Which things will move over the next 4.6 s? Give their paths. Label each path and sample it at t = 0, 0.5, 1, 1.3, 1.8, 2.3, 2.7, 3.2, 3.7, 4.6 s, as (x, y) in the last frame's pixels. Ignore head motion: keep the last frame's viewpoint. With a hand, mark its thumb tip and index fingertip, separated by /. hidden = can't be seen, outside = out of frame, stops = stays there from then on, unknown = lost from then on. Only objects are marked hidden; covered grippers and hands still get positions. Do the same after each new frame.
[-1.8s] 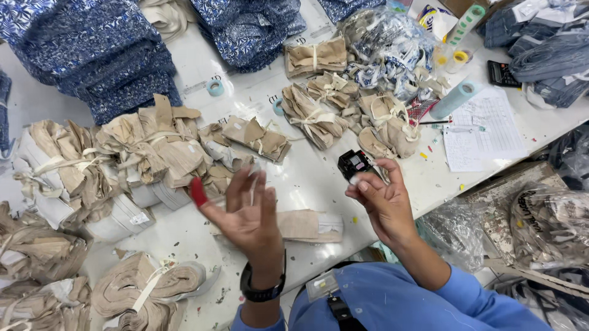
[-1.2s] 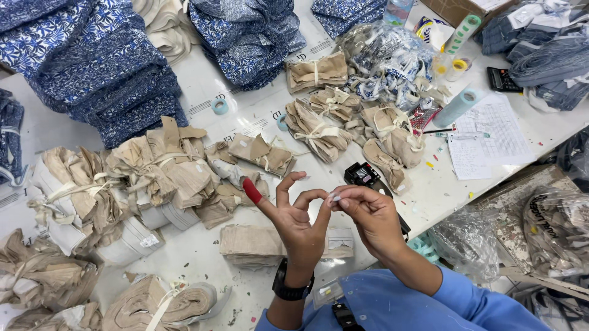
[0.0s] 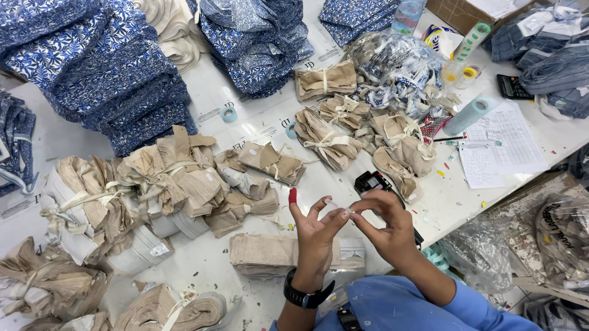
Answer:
black handheld label gun: (379, 189) (379, 189) (379, 189) (379, 189) (379, 189) (379, 189) (379, 189) (380, 202) (373, 263) (376, 263)
small white sticker: (350, 212) (377, 243) (368, 241) (383, 241) (347, 229) (339, 242) (332, 252) (332, 252) hidden hidden
left hand: (346, 220)/(302, 194) (376, 247)/(329, 215) (365, 246)/(342, 224) (376, 255)/(352, 226) (305, 253)/(307, 242) (325, 256)/(325, 256) (325, 259)/(324, 261) (319, 257)/(319, 260) (321, 256)/(322, 257) (324, 255)/(320, 260)
right hand: (353, 221)/(367, 204) (387, 250)/(385, 248) (478, 268)/(480, 259) (384, 244)/(375, 237) (348, 234)/(353, 208) (335, 257)/(338, 254) (354, 241)/(360, 225) (377, 228)/(389, 217) (398, 287)/(383, 267) (400, 277)/(402, 269)

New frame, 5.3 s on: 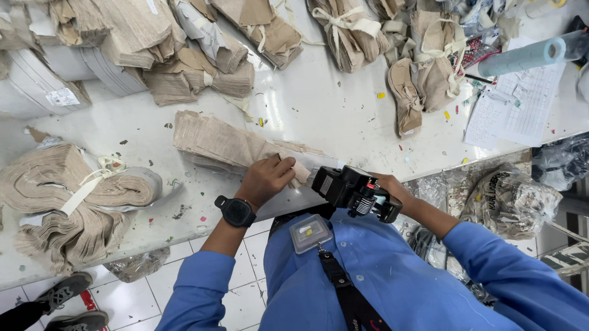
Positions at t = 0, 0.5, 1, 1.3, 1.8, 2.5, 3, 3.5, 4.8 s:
black handheld label gun: (357, 193) (359, 192) (351, 180) (370, 162) (379, 185) (421, 135) (436, 135) (437, 129) (416, 136)
tied bundle of folded beige fabric strips: (248, 151) (247, 150) (245, 148) (246, 139) (240, 149) stops
left hand: (294, 169)/(289, 176) (295, 166)/(289, 174) (286, 170)/(287, 174) (284, 159)/(277, 161) (381, 141)/(379, 155) (420, 174)/(413, 131) (440, 186)/(430, 124) (442, 175)/(442, 118) (427, 177)/(416, 129)
right hand: (364, 206)/(362, 198) (369, 211)/(365, 197) (368, 202)/(370, 188) (392, 196)/(395, 181) (498, 240)/(433, 170) (513, 150)/(478, 176) (520, 152)/(484, 153) (514, 138)/(477, 167) (503, 138)/(458, 175)

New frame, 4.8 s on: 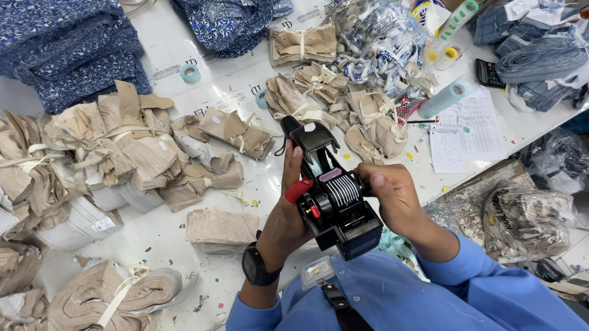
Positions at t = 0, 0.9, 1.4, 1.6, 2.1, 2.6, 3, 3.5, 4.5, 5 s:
black handheld label gun: (333, 188) (332, 197) (326, 206) (325, 206) (327, 206) (324, 206) (322, 205) (320, 200) (310, 197) (314, 196)
left hand: (342, 213)/(313, 186) (339, 219)/(310, 192) (327, 220)/(302, 201) (326, 219)/(299, 202) (329, 219)/(303, 201) (328, 221)/(299, 204) (330, 228)/(297, 203) (332, 226)/(299, 200) (309, 222)/(288, 198) (318, 214)/(291, 198)
right hand: (375, 176)/(372, 206) (371, 192)/(368, 211) (371, 215)/(351, 207) (367, 216)/(348, 204) (369, 208)/(357, 217) (362, 204)/(359, 220) (359, 206)/(354, 211) (353, 196)/(355, 210) (347, 200)/(339, 193) (348, 188)/(349, 210)

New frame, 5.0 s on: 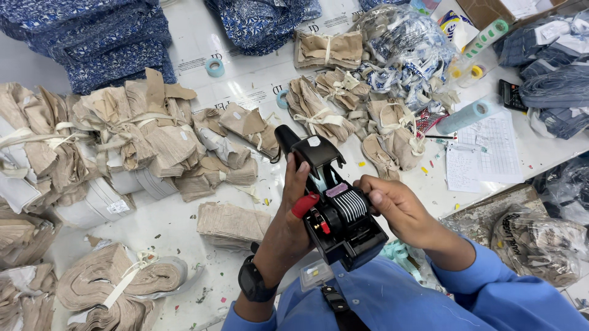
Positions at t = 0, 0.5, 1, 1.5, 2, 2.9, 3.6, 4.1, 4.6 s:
black handheld label gun: (336, 199) (347, 208) (353, 221) (353, 182) (353, 190) stops
tied bundle of folded beige fabric strips: (243, 226) (243, 226) (243, 226) (243, 226) (279, 228) (292, 117) (277, 95) (277, 106) (277, 106)
left hand: (339, 217)/(316, 199) (343, 233)/(327, 208) (361, 272)/(332, 202) (295, 229)/(278, 195) (280, 237)/(279, 230) (288, 154)/(263, 142) (297, 139)/(281, 132) (264, 255)/(249, 254) (140, 285)/(92, 305)
right hand: (373, 194)/(371, 216) (385, 226)/(374, 208) (392, 233)/(374, 145) (357, 204)/(377, 193) (315, 248)/(319, 208) (320, 132)/(318, 108) (289, 113)/(305, 98) (306, 137)/(311, 122) (237, 200)/(234, 179)

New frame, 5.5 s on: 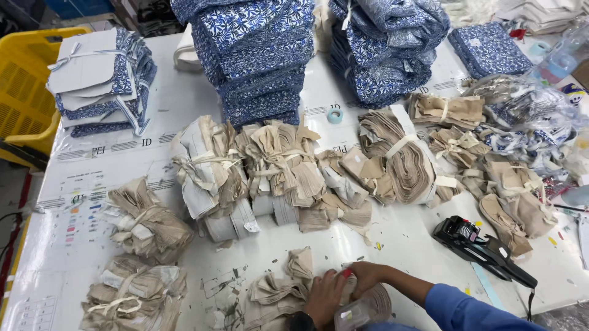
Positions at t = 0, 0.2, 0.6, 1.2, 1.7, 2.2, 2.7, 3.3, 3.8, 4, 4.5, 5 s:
tied bundle of looped beige fabric strips: (318, 299) (313, 298) (305, 273) (358, 278) (343, 270) (351, 274) (346, 276) (350, 279) (338, 268) (350, 272) (353, 270) (339, 278)
left hand: (341, 294)/(347, 279) (330, 320)/(325, 284) (322, 299)/(311, 296) (371, 278)/(345, 258) (371, 272)/(340, 264) (437, 302)/(409, 279) (348, 269)/(326, 266) (360, 275)/(335, 265) (327, 274)/(315, 277) (363, 280)/(353, 278) (416, 306)/(398, 261) (353, 308)/(354, 273)
right hand: (355, 305)/(345, 288) (367, 317)/(354, 296) (363, 314)/(358, 281) (435, 318)/(424, 286) (423, 303)/(408, 272) (444, 259)/(415, 274) (434, 289)/(445, 287) (435, 300)/(430, 270) (435, 298)/(422, 268) (453, 273)/(444, 272) (442, 277)/(449, 283) (413, 303)/(407, 274)

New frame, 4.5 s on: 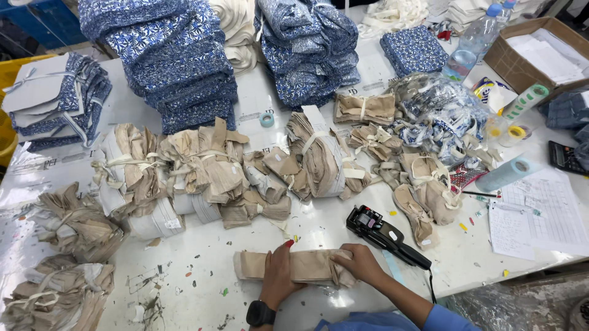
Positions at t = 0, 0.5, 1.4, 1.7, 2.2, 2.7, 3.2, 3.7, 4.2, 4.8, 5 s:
black handheld label gun: (384, 236) (384, 236) (384, 236) (384, 236) (384, 236) (384, 236) (384, 236) (384, 236) (380, 235) (378, 237) (364, 245)
tied bundle of looped beige fabric strips: (294, 268) (279, 272) (278, 276) (273, 277) (270, 279) (252, 276) (271, 278) (271, 278) (271, 281) (267, 278) (265, 278)
left hand: (312, 290)/(293, 248) (262, 298)/(265, 264) (313, 291)/(303, 275) (238, 286)/(222, 288) (315, 303)/(296, 265) (277, 260)/(278, 255) (263, 274)/(272, 262) (310, 287)/(305, 269) (329, 288)/(317, 267) (311, 307)/(299, 274) (299, 287)/(296, 277)
right hand: (332, 261)/(342, 267) (314, 289)/(314, 262) (324, 276)/(327, 270) (315, 277)/(318, 269) (309, 286)/(315, 280) (288, 291)/(288, 283) (307, 281)/(322, 279) (349, 272)/(351, 257) (392, 262)/(402, 253) (385, 263)/(396, 253) (378, 274)/(387, 273)

